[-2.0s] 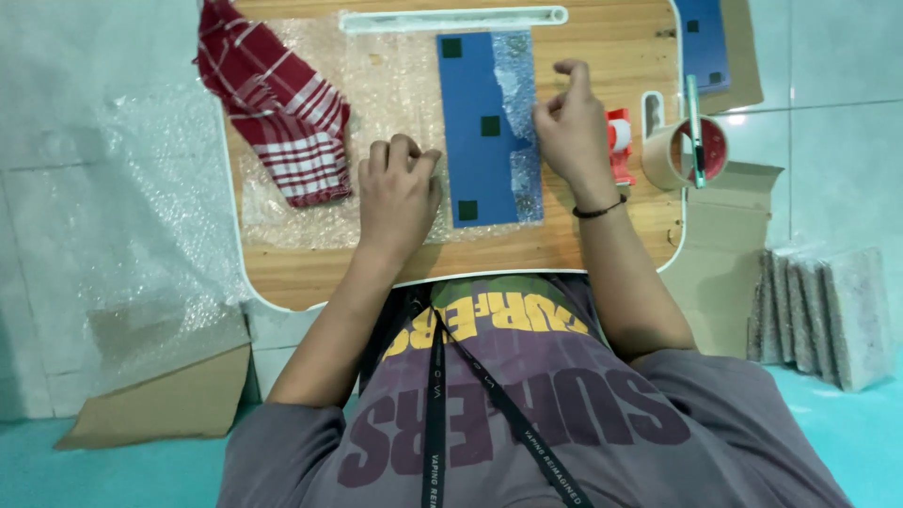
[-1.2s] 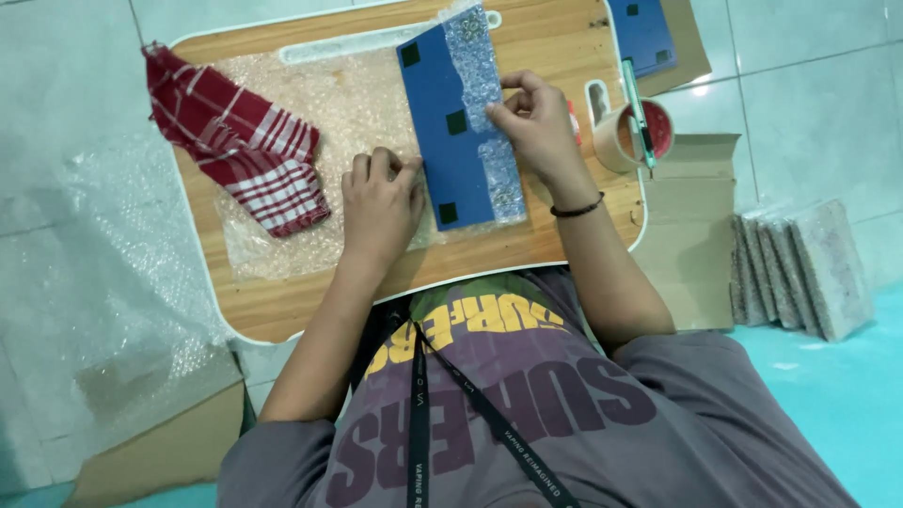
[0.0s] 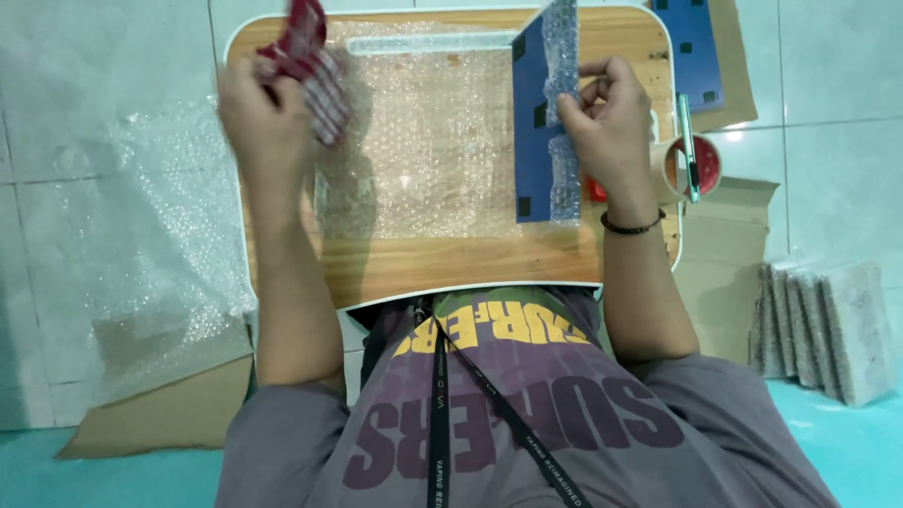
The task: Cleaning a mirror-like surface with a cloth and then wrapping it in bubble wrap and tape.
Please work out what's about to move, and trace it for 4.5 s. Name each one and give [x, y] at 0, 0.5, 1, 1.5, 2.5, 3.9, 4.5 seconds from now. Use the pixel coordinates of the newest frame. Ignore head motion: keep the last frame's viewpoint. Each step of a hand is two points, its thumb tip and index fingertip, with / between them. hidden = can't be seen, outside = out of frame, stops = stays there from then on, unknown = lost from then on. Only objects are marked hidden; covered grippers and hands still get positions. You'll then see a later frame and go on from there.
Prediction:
red and white plaid cloth: [308, 71] [517, 322] [553, 279] stops
rectangular mirror with blue back: [545, 113] [530, 118] [533, 117] [536, 109] [431, 189] [436, 190] [448, 221]
clear bubble wrap sheet: [430, 134] [419, 130] [424, 116] [429, 108] [391, 125] [401, 90] [439, 122]
left hand: [283, 84]/[287, 76] [501, 283]/[520, 264] [555, 237]/[509, 182] [438, 142]/[422, 100] [363, 68]/[378, 31] [419, 258]/[425, 182] [408, 253]/[415, 237]
right hand: [566, 95]/[579, 69] [538, 91]/[553, 53] [532, 76]/outside [562, 82]/[579, 3] [477, 170]/[467, 159] [483, 230]/[439, 143] [478, 280]/[465, 185]

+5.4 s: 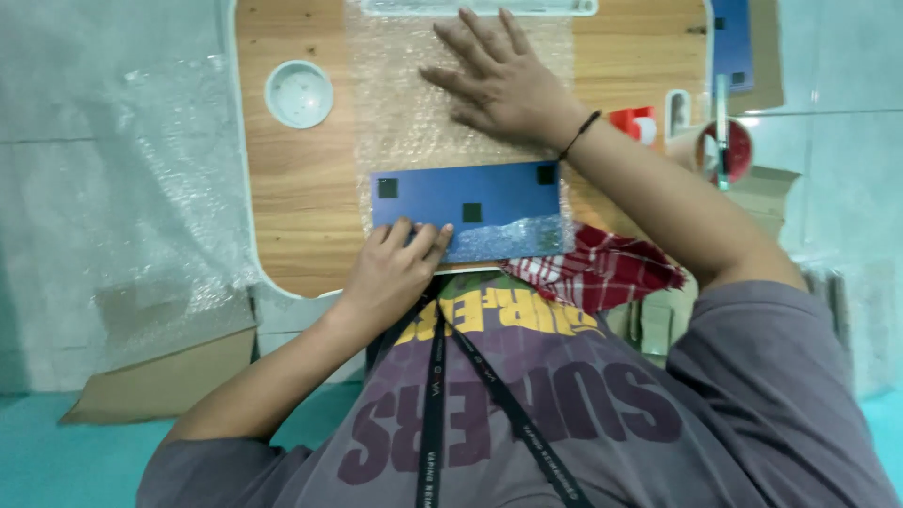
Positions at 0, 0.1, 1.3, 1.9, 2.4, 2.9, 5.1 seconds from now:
rectangular mirror with blue back: [468, 213] [465, 214] [455, 231] [455, 229] [461, 181] [469, 122] [476, 140]
clear bubble wrap sheet: [461, 120] [460, 120] [462, 132] [456, 129] [466, 86] [478, 71] [462, 83]
left hand: [427, 257]/[443, 224] [428, 259]/[444, 225] [409, 132]/[417, 90] [406, 283]/[424, 218] [394, 191]/[394, 178] [394, 114]/[371, 71] unknown
right hand: [443, 114]/[420, 62] [453, 117]/[439, 68] [505, 290]/[477, 206] [508, 280]/[478, 203] [535, 197]/[533, 163] [541, 92]/[560, 84] [437, 150]/[460, 95]

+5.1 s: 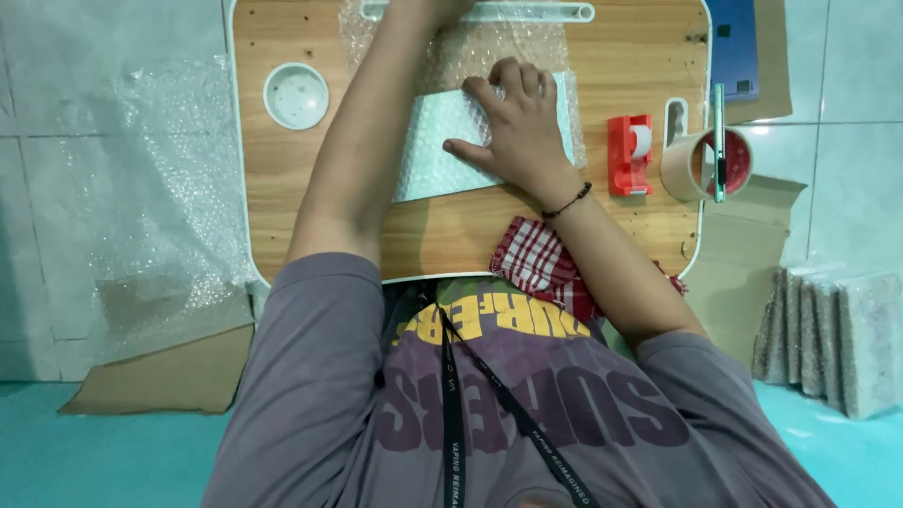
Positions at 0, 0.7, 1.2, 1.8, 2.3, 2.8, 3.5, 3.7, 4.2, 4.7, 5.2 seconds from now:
rectangular mirror with blue back: [483, 137] [475, 140] [477, 136] [474, 124] [473, 122] [470, 125] [473, 125] [478, 119] [489, 110] [492, 108] [496, 102]
clear bubble wrap sheet: [473, 78] [474, 74] [470, 78] [467, 69] [464, 68] [454, 67] [459, 73] [446, 86] [438, 99] [440, 95] [442, 92]
right hand: [444, 145]/[470, 90] [466, 121]/[479, 78] [568, 62]/[577, 23] [564, 48]/outside [573, 34]/[577, 33] [495, 179]/[469, 76] [460, 187]/[455, 99] [491, 166]/[457, 108] [435, 149]/[438, 109] [436, 147]/[442, 117] [438, 138]/[444, 112]

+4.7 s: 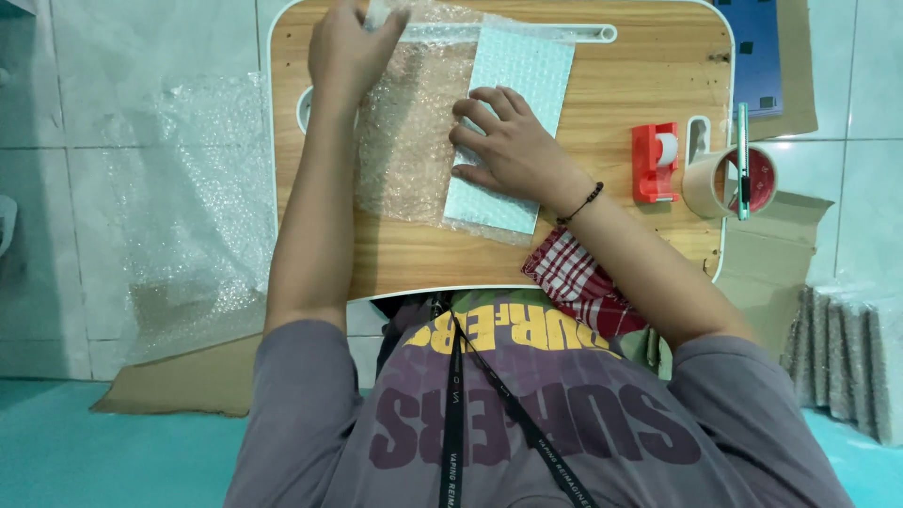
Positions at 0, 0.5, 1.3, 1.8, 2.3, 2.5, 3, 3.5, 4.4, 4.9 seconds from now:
left hand: [392, 29]/[373, 38] [389, 17]/[372, 4] [359, 86]/[358, 92] [503, 380]/[571, 368] [499, 398]/[566, 381] [519, 404]/[581, 386] [409, 178]/[395, 162] [387, 158]/[363, 146] [368, 137]/[371, 129] [371, 135]/[367, 120]
right hand: [453, 166]/[460, 137] [456, 158]/[462, 132] [492, 133]/[497, 74] [510, 278]/[496, 287] [512, 307]/[497, 306] [522, 306]/[512, 312] [522, 211]/[532, 199] [508, 189]/[533, 113] [463, 136]/[508, 58] [464, 136]/[518, 59]

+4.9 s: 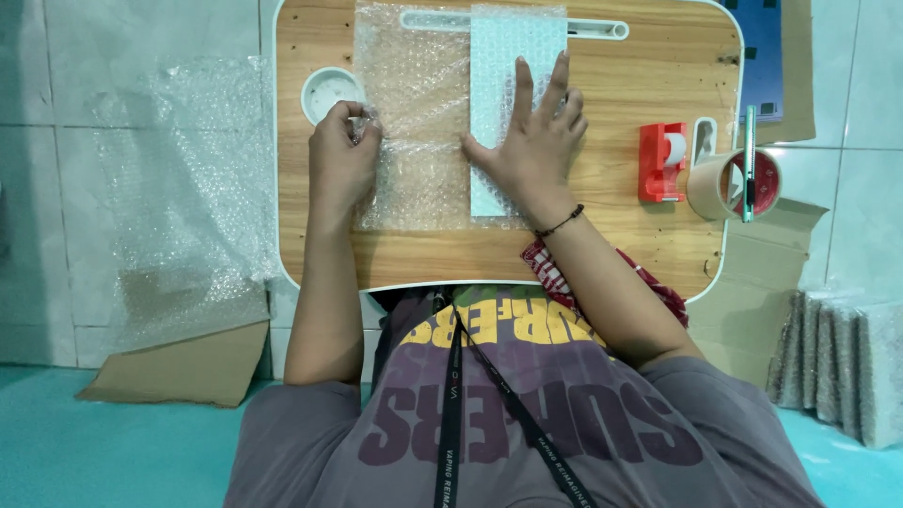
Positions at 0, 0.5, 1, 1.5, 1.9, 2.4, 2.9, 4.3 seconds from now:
rectangular mirror with blue back: [518, 117] [519, 108] [537, 128] [518, 145] [524, 141] [527, 141] [529, 138] [530, 130]
clear bubble wrap sheet: [460, 117] [450, 111] [428, 126] [412, 142] [418, 141] [417, 140] [405, 124] [595, 133]
left hand: [373, 130]/[368, 114] [369, 91]/[371, 64] [269, 80]/[264, 44] [269, 89]/[269, 114] [267, 73]/[264, 87] [267, 68]/[265, 80] [264, 1]/[277, 16] [717, 65]/[693, 82]
right hand: [466, 131]/[523, 54] [482, 123]/[543, 49] [571, 141]/[598, 100] [515, 131]/[497, 118] [490, 107]/[481, 95] [496, 108]/[486, 97] [503, 113]/[492, 95] [543, 229]/[570, 242]

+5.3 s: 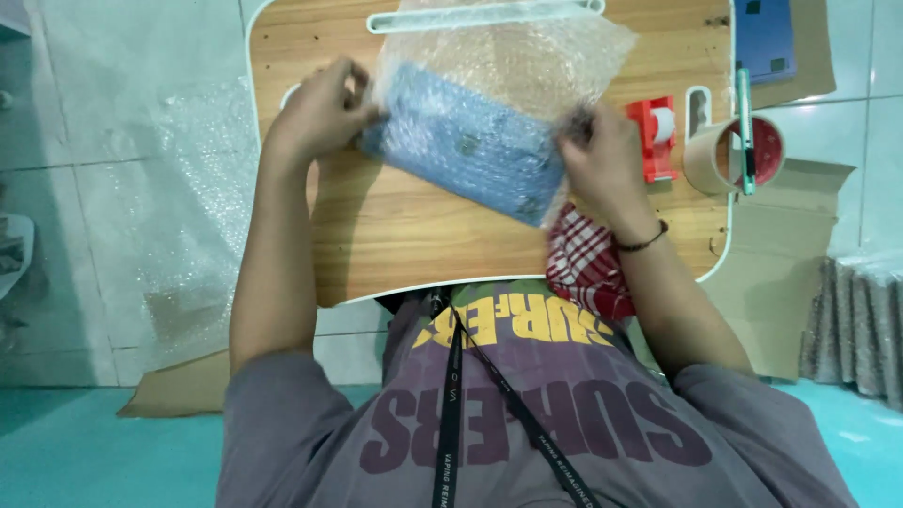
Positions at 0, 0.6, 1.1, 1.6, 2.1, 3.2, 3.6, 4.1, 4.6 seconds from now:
rectangular mirror with blue back: [466, 144] [480, 130] [482, 124] [479, 121] [480, 118] [478, 106] [485, 157] stops
clear bubble wrap sheet: [490, 102] [487, 105] [489, 98] [481, 95] [483, 91] [480, 74] [487, 157] stops
left hand: [384, 101]/[367, 74] [392, 65]/[384, 63] [382, 56]/[368, 44] [369, 51]/outside [367, 55]/[341, 7] [379, 99]/[329, 41] [409, 208]/[383, 144] [402, 169]/[362, 109] [394, 144]/[377, 121]
right hand: [560, 141]/[569, 136] [585, 89]/[590, 82] [583, 73]/[590, 64] [583, 64]/[595, 51] [592, 59]/[604, 46] [592, 87]/[617, 73] [569, 191]/[591, 171] [578, 165]/[590, 156] [561, 127]/[591, 121]

